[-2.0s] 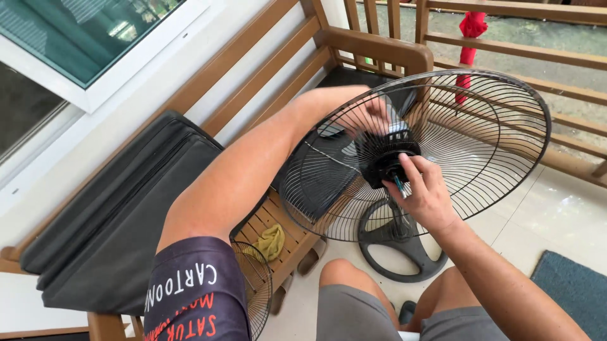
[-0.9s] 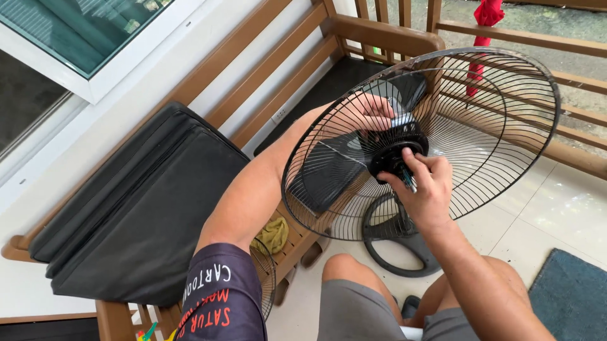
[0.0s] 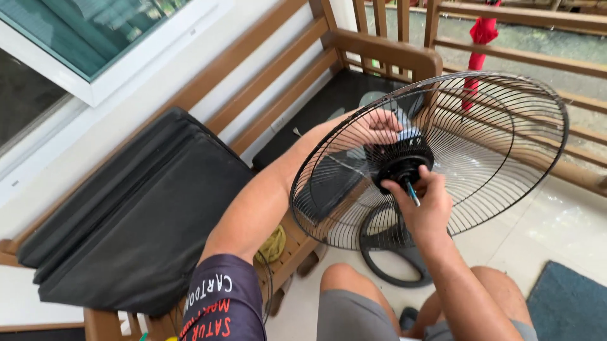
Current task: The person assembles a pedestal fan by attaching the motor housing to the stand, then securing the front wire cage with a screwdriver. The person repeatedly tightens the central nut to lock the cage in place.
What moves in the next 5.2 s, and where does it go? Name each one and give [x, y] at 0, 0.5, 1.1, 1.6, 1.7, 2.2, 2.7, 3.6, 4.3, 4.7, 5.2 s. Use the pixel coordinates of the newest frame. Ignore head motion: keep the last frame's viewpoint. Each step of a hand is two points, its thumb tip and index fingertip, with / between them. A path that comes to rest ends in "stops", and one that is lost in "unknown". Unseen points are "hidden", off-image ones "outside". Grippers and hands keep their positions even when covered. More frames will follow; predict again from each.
black wire rear fan cage: [429, 161] [429, 157] [426, 154] [428, 152] [429, 150] [433, 148] [429, 151] [425, 154] [432, 146] stops
black pedestal fan with motor housing: [398, 152] [398, 146] [397, 145] [396, 146] [396, 144] [396, 143] [396, 147] [394, 148] stops
right hand: [388, 180]/[421, 167] [394, 187]/[422, 167] [387, 186]/[410, 154] [378, 183]/[413, 152] [377, 181]/[415, 151] [387, 183]/[415, 150] [380, 183]/[416, 150] [387, 184]/[407, 165] [387, 183]/[406, 165] [387, 182]/[408, 165] [391, 179]/[407, 159]

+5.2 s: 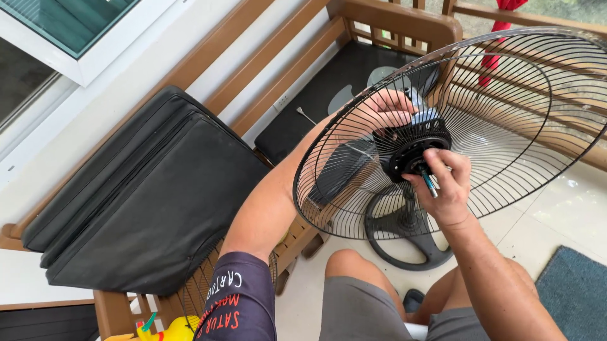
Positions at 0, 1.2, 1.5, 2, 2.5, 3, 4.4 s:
black wire rear fan cage: [455, 134] [454, 140] [452, 146] [450, 145] [454, 138] [453, 141] [452, 147]
left hand: [406, 116]/[412, 113] [408, 117]/[414, 115] [407, 119]/[415, 117] [407, 118]/[414, 116] [408, 117]/[414, 114] [409, 118]/[414, 117] [269, 129]/[271, 114]
right hand: [407, 171]/[427, 151] [405, 175]/[433, 157] [408, 180]/[445, 155] [414, 175]/[414, 152] [409, 180]/[420, 149] [402, 176]/[440, 166] [414, 180]/[435, 153]

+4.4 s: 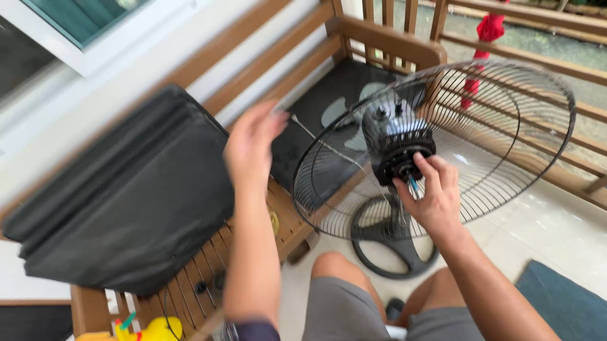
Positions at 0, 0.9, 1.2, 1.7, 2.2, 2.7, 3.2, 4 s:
black wire rear fan cage: [433, 150] [424, 147] [433, 145] [430, 147] [428, 136] stops
left hand: [270, 123]/[273, 110] [401, 243]/[404, 227] [397, 240]/[403, 232] [403, 240]/[407, 236] [404, 235]/[406, 229] [350, 225]/[319, 218] [331, 201]/[333, 196] [330, 202]/[332, 202]
right hand: [399, 180]/[418, 154] [391, 174]/[405, 151] [408, 176]/[404, 154] [395, 178]/[409, 151] [399, 167]/[413, 144] [460, 177]/[487, 166] [511, 178]/[519, 171] [505, 181]/[513, 175]

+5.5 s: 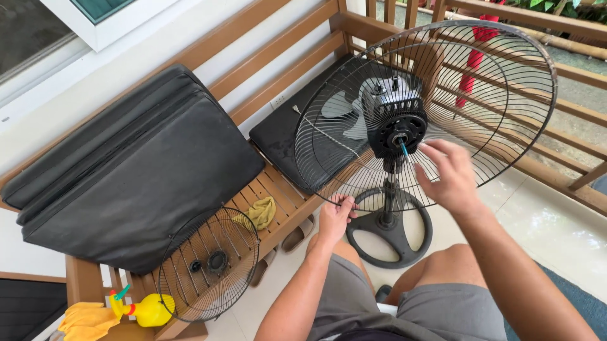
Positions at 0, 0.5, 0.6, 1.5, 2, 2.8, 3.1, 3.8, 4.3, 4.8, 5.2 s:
black wire rear fan cage: [425, 117] [424, 116] [424, 116] [434, 111] [428, 116] [436, 125] [433, 106] [432, 109] [435, 117] [436, 123] [434, 123]
black pedestal fan with motor housing: [396, 108] [396, 108] [396, 108] [396, 108] [402, 109] [405, 120] [405, 116] stops
left hand: [350, 198]/[353, 202] [352, 200]/[353, 206] [351, 200]/[352, 206] [325, 186]/[316, 174] [380, 213]/[383, 207] [335, 149]/[297, 137] [342, 83]/[327, 69] [341, 84]/[324, 82] [345, 87]/[327, 85] stops
right hand: [418, 164]/[422, 146] [395, 148]/[406, 128] [394, 149]/[410, 128] [583, 167]/[549, 154] [434, 120]/[416, 107] [425, 142]/[401, 140] [419, 138]/[401, 136] [479, 158]/[489, 152] [380, 148]/[416, 129] [395, 155]/[390, 136] [399, 163]/[404, 133]

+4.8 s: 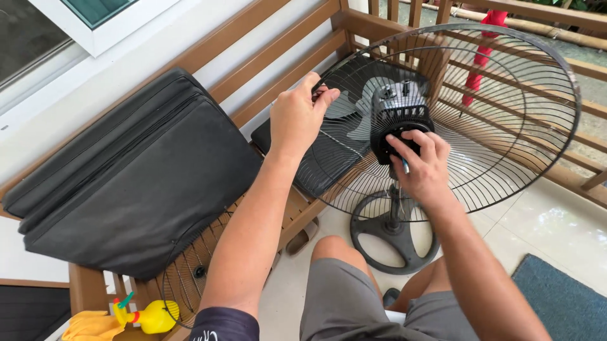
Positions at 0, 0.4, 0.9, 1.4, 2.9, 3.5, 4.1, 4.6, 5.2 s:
left hand: [339, 91]/[321, 89] [343, 90]/[326, 88] [339, 98]/[322, 98] [367, 70]/[353, 64] [337, 92]/[320, 92] [340, 90]/[324, 88] [350, 79]/[331, 72] [347, 98]/[334, 90] [363, 109]/[377, 113]
right hand: [395, 156]/[389, 137] [399, 165]/[404, 134] [389, 154]/[406, 136] [392, 156]/[404, 137] [387, 154]/[416, 140] [396, 154]/[404, 137] [396, 154]/[403, 133] [395, 153]/[408, 135] [400, 165]/[407, 142]

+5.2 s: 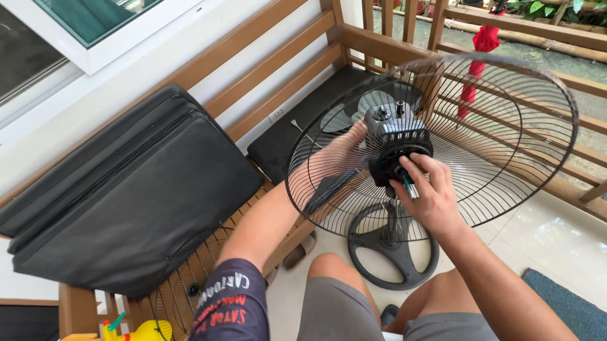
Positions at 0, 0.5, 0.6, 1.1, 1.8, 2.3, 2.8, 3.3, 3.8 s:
left hand: [359, 125]/[373, 128] [368, 135]/[368, 125] [368, 136]/[370, 124] [363, 135]/[369, 123] [369, 139]/[370, 123] [368, 142]/[371, 126] [365, 139]/[372, 124] [371, 142]/[376, 119] [367, 218]/[367, 210]
right hand: [396, 182]/[402, 160] [387, 177]/[413, 160] [389, 183]/[405, 160] [380, 173]/[409, 158] [385, 177]/[409, 163] [412, 183]/[393, 164] [387, 179]/[417, 164] [422, 182]/[400, 166] [416, 174]/[397, 153]

